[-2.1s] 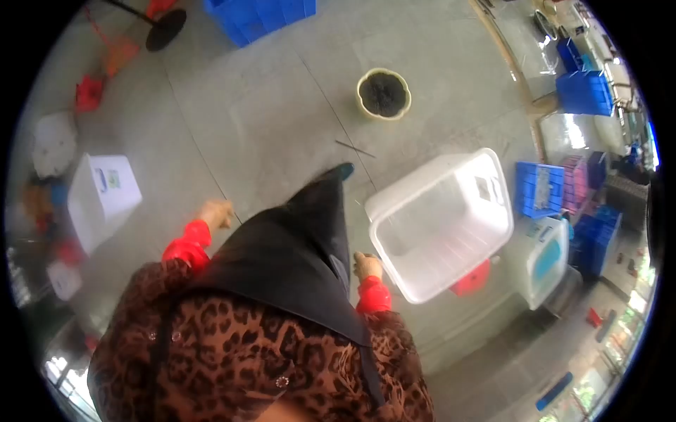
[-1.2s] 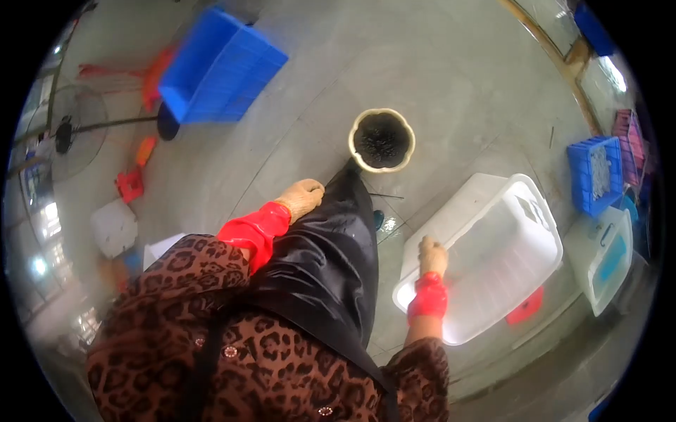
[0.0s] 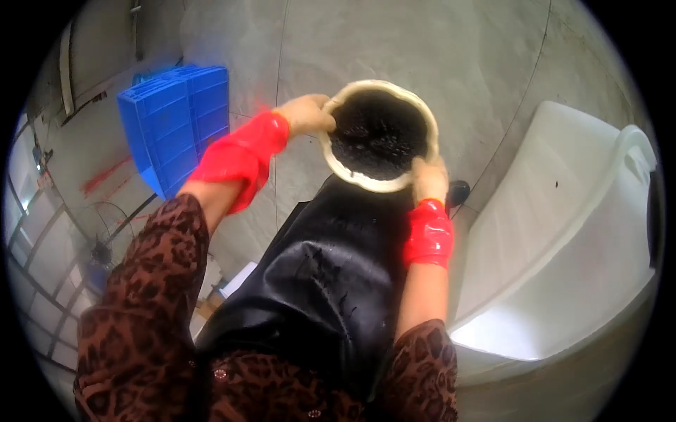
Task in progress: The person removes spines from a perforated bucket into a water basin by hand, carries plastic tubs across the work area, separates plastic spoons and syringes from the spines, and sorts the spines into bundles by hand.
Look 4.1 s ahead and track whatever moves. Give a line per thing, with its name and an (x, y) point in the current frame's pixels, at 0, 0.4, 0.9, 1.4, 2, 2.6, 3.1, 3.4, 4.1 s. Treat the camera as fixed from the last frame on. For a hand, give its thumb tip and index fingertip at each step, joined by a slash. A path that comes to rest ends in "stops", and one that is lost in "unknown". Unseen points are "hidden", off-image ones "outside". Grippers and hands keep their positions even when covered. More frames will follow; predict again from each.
cream perforated bucket: (378, 136) (409, 139) (476, 286) hidden hidden hidden hidden hidden hidden
bunch of black spines: (378, 135) (409, 138) (472, 264) hidden hidden hidden hidden hidden hidden
left hand: (332, 130)/(333, 120) (359, 126)/(356, 120) (380, 246)/(365, 208) unknown
right hand: (419, 164)/(429, 160) (433, 177)/(435, 175) (492, 258)/(490, 232) (626, 253)/(612, 230) (642, 222)/(629, 206) unknown

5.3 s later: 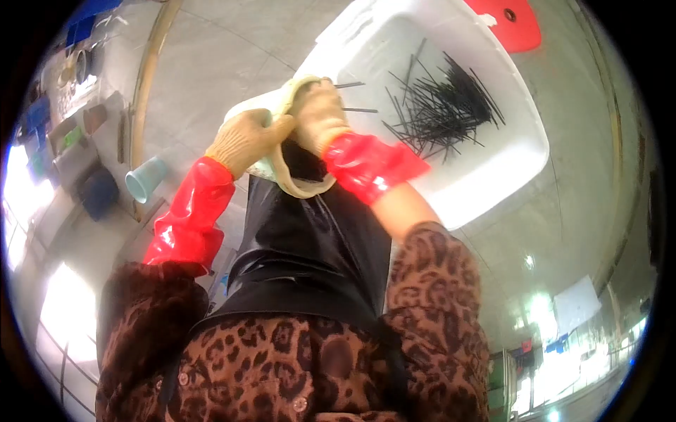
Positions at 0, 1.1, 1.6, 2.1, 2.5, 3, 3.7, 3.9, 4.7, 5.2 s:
cream perforated bucket: (283, 139) (277, 140) (288, 126) (277, 139) (288, 133) (295, 131) (266, 136) (273, 133) (264, 137) (297, 131)
left hand: (288, 127)/(266, 143) (279, 129)/(260, 149) (286, 120)/(263, 136) (272, 129)/(257, 146) (288, 124)/(267, 143) (296, 120)/(271, 138) (275, 126)/(257, 142) (272, 124)/(253, 143) (265, 127)/(251, 145) (292, 122)/(270, 139)
right hand: (294, 123)/(296, 109) (344, 141)/(349, 122) (269, 149)/(281, 133) (404, 160)/(405, 145) (297, 120)/(297, 102) (301, 137)/(305, 133) (305, 131)/(308, 105) (282, 138)/(291, 121) (411, 157)/(421, 129) (290, 150)/(298, 139)

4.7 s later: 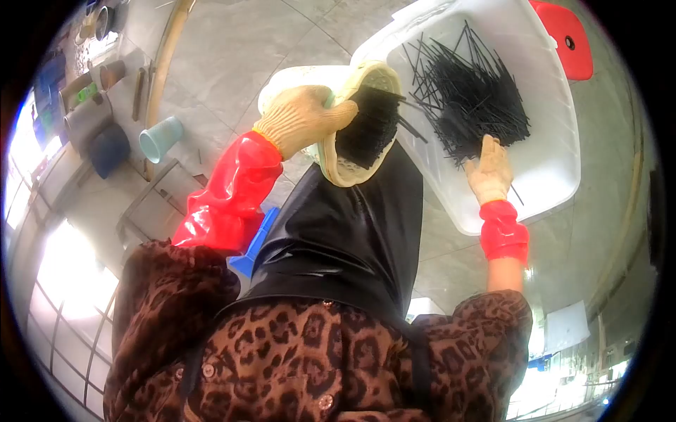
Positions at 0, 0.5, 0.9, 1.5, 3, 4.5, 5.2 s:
cream perforated bucket: (340, 123) (355, 121) (346, 123) (350, 121) (360, 123) (151, 184) (162, 197)
left hand: (347, 114)/(321, 128) (375, 114)/(343, 125) (356, 117)/(325, 127) (371, 118)/(338, 128) (394, 122)/(357, 128) (151, 216)/(160, 216) (169, 215)/(173, 210)
right hand: (466, 165)/(481, 140) (346, 135)/(354, 124) (418, 132)/(417, 139) (373, 128)/(383, 101) (373, 139)/(370, 133) (298, 169)/(304, 163) (129, 92)/(140, 77)

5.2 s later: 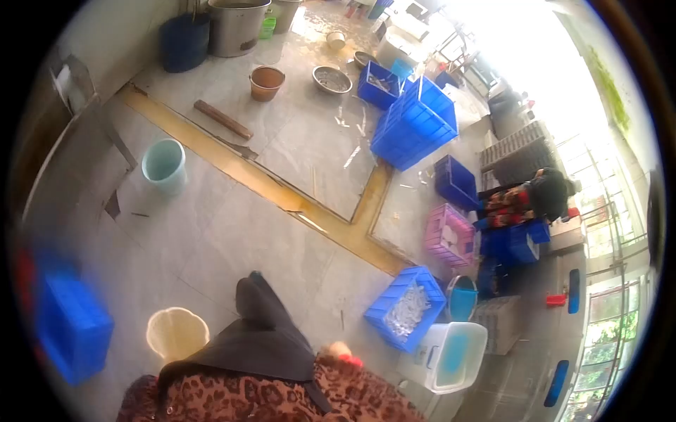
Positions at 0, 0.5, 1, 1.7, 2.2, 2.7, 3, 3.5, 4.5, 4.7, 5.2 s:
cream perforated bucket: (177, 334) (161, 299) (141, 240) (169, 221) (169, 217) (148, 178) (150, 176) (152, 168) stops
light teal perforated bucket: (165, 166) (165, 166) (165, 166) (162, 169) (168, 150) (189, 184) (185, 184) (184, 166) stops
left hand: (166, 352)/(174, 356) (156, 293)/(166, 295) (114, 220)/(117, 225) (140, 207)/(145, 210) (148, 201)/(154, 203) (140, 167)/(145, 169) (140, 164)/(143, 172) (154, 135)/(154, 142) (345, 95)/(342, 98) (373, 96)/(370, 100) (450, 102)/(446, 105)
right hand: (322, 356)/(327, 357) (251, 150)/(252, 154) (198, 166)/(202, 173) (156, 157)/(160, 164) (164, 145)/(168, 147) (188, 161)/(191, 163) (191, 164)/(194, 167) (252, 178)/(256, 189) (342, 257)/(339, 256) (306, 283)/(304, 286) (372, 246)/(372, 249)

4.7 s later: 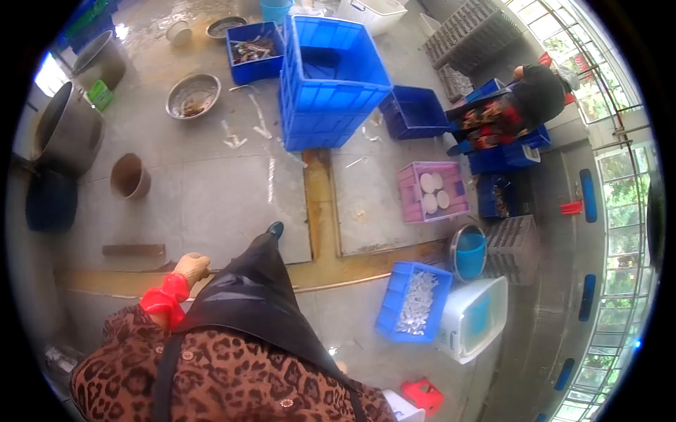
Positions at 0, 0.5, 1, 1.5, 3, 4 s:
stained white tub with blue handle: (370, 11) (370, 11) (370, 11) (370, 11) (370, 11) (388, 13)
left hand: (209, 264)/(211, 271) (344, 98)/(339, 106) (375, 94)/(373, 104) (332, 100)/(329, 111) outside outside
right hand: (309, 370)/(309, 370) (346, 304)/(347, 304) (447, 167)/(447, 168) (445, 98)/(445, 101) (397, 2)/(395, 7) outside

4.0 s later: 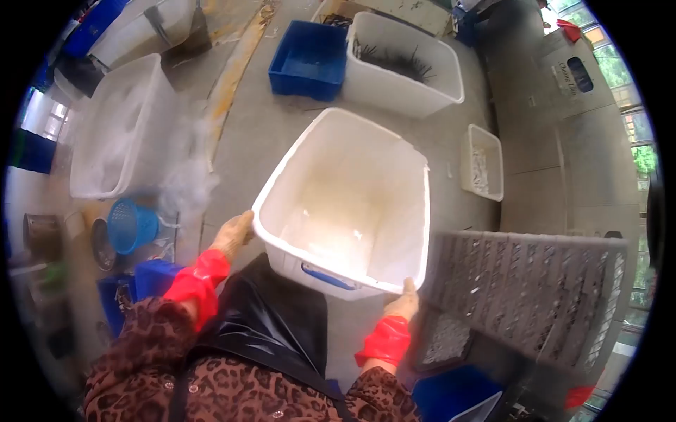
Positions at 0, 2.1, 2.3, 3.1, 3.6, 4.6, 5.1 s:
stained white tub with blue handle: (343, 203) (488, 110) (474, 101) (480, 104) (486, 102) (479, 95) (453, 92)
white tub of black spines and spoons: (401, 65) (401, 65) (401, 65) (401, 65) (400, 69) (391, 132) (377, 117)
left hand: (250, 219)/(252, 226) (505, 97)/(506, 101) (493, 99)/(495, 101) (431, 83)/(428, 93) (413, 84)/(410, 90) (404, 166)/(397, 179) (444, 84)/(446, 93)
right hand: (409, 281)/(406, 282) (513, 36)/(514, 40) (501, 37)/(503, 39) (499, 62)/(501, 57) (500, 62)/(502, 57) (503, 70)/(504, 65) (498, 51)/(496, 48)

